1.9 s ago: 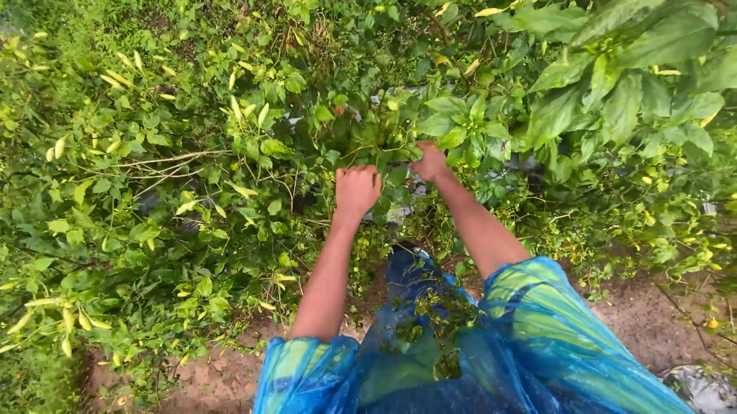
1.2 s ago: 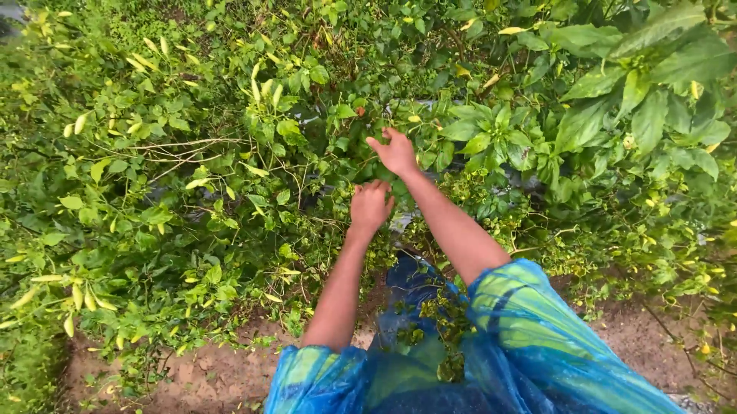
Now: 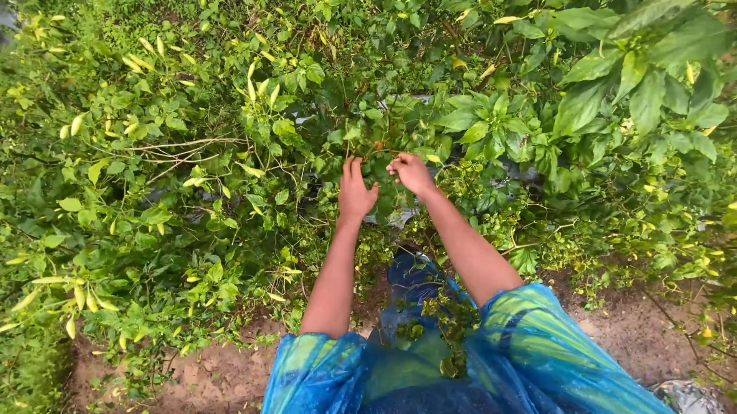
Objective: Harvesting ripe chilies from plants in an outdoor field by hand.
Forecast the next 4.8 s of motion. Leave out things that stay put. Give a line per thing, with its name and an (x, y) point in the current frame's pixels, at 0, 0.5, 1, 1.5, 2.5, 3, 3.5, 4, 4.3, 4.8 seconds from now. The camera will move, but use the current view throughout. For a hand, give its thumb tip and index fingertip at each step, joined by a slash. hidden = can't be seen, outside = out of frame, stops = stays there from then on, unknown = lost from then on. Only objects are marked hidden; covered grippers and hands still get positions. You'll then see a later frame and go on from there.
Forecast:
small red chili: (378, 145) (389, 168) (387, 176) hidden hidden hidden hidden hidden hidden hidden
left hand: (376, 185)/(362, 160) (379, 182)/(375, 174) (372, 195)/(379, 183) (375, 196)/(380, 186) (376, 198)/(381, 186) (377, 201)/(382, 193) (381, 202)/(387, 195) (379, 205)/(387, 197) (376, 197)/(382, 185) (408, 221)/(408, 198)
right hand: (393, 166)/(389, 170) (394, 177)/(393, 182) (399, 173)/(397, 180) (380, 155)/(387, 151) (381, 173)/(385, 179) (374, 161)/(373, 158) (373, 164)/(378, 163) (382, 141)/(383, 140) (394, 146)/(396, 136) (440, 221)/(446, 207)

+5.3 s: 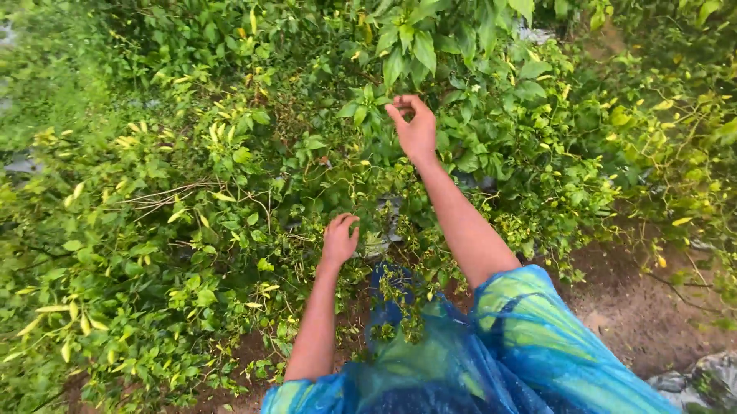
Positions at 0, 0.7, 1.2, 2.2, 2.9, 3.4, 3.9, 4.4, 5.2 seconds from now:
chili branch with large green leaves: (368, 107) (391, 161) (442, 72) (362, 114) (361, 107) (476, 51) (452, 53) (448, 62) (442, 62)
left hand: (357, 228)/(360, 219) (366, 240)/(367, 229) (409, 215)/(409, 206) (403, 255)/(402, 251) (374, 128)/(360, 142) (429, 180)/(451, 141) (409, 143)/(413, 135) (410, 149)/(399, 150) (409, 124)/(411, 126)
right hand: (387, 105)/(394, 102) (413, 191)/(408, 201) (407, 218)/(404, 233) (524, 250)/(528, 247) (540, 255)/(543, 248) (451, 155)/(461, 150) (435, 169)/(435, 161) stops

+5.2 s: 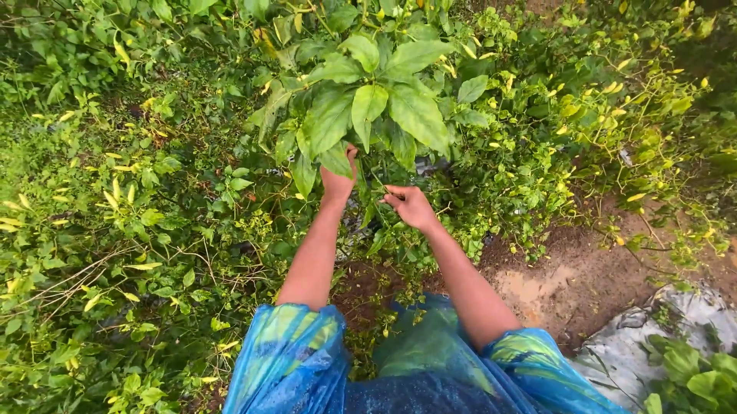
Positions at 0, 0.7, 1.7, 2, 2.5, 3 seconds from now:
chili branch with large green leaves: (372, 80) (379, 68) (384, 65) (318, 104) (305, 163) (305, 163)
left hand: (350, 147)/(353, 147) (300, 133)/(275, 121) (318, 192)/(316, 188) (329, 226)/(327, 223) (379, 286)/(377, 283) (430, 346)/(431, 345)
right hand: (385, 201)/(382, 189) (391, 198)/(388, 186) (387, 203)/(384, 194) (383, 193)/(379, 184) (405, 288)/(401, 274) (435, 345)/(423, 320)

